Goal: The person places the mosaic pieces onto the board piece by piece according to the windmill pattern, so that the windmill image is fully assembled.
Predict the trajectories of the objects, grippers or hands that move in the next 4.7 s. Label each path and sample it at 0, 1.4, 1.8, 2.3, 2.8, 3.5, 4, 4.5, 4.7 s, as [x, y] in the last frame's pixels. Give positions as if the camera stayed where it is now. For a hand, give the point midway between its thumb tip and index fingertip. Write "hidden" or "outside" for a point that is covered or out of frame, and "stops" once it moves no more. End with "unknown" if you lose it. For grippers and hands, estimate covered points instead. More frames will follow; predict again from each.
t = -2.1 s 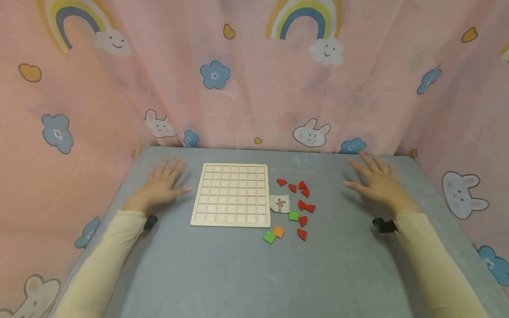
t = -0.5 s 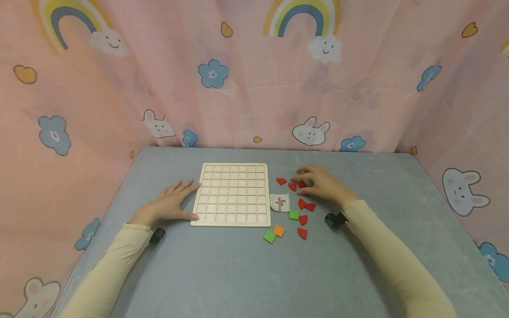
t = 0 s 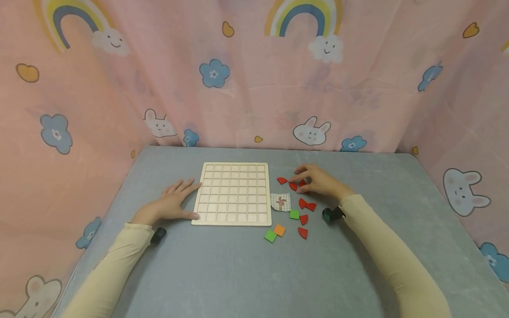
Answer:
red quarter-circle tile: [293, 186] [292, 185] [284, 181] [271, 179] [256, 176] [237, 174] stops
right hand: [300, 186] [297, 185] [289, 183] [276, 182] [261, 176] [244, 174] stops

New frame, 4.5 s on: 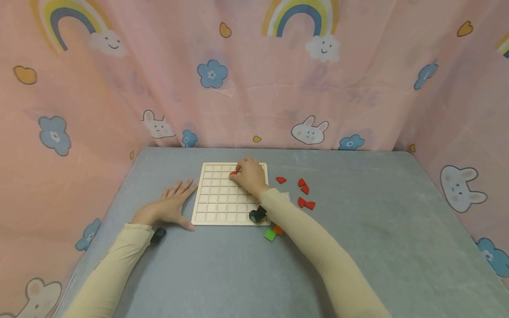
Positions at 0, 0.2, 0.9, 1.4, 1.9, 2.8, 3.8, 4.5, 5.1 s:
right hand: [240, 174] [240, 174] [240, 175] [242, 174] [242, 174] [252, 169] [304, 169] [307, 177] [308, 179]

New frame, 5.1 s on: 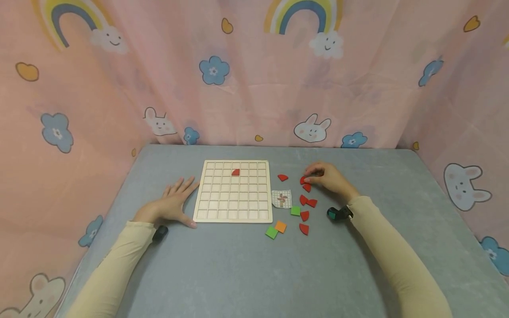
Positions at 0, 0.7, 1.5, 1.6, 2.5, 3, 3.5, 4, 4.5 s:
red quarter-circle tile: [303, 180] [302, 179] [298, 177] [296, 177] [276, 177] [263, 176] [249, 176] [239, 177] [236, 178]
right hand: [310, 177] [308, 181] [305, 180] [303, 179] [283, 179] [270, 178] [255, 177] [246, 180] [242, 180]

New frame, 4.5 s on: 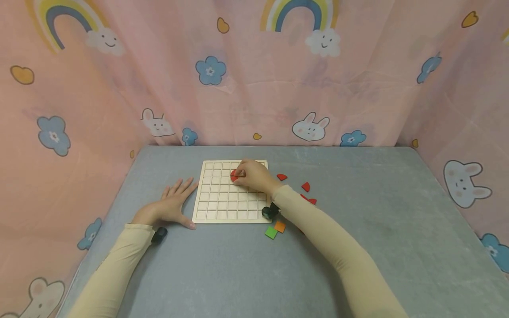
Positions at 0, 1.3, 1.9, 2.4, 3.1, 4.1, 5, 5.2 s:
right hand: [241, 180] [241, 180] [242, 180] [245, 177] [282, 171] [307, 198] stops

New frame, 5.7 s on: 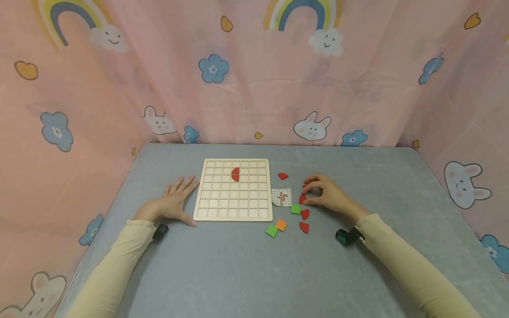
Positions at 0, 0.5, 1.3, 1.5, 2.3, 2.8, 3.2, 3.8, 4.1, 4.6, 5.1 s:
red quarter-circle tile: [302, 199] [301, 197] [282, 190] [276, 188] [252, 178] [246, 177] stops
right hand: [309, 198] [308, 197] [289, 191] [283, 189] [259, 180] [253, 177] stops

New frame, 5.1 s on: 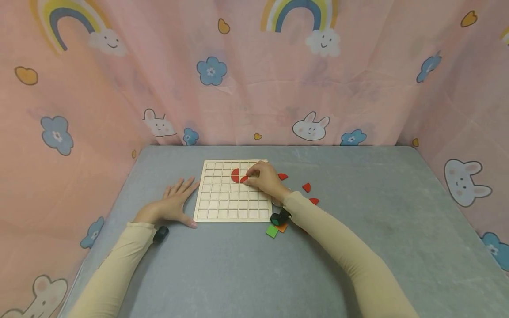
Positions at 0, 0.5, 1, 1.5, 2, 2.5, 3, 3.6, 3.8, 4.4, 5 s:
red quarter-circle tile: [283, 177] [283, 177] [283, 177] [283, 177] [283, 177] [282, 176] [282, 177] [282, 176] [281, 174] [273, 172] [260, 175]
right hand: [252, 179] [252, 178] [257, 173] [280, 166] [287, 174] [287, 176] [287, 176] [287, 176] [286, 175] [277, 173] [265, 176]

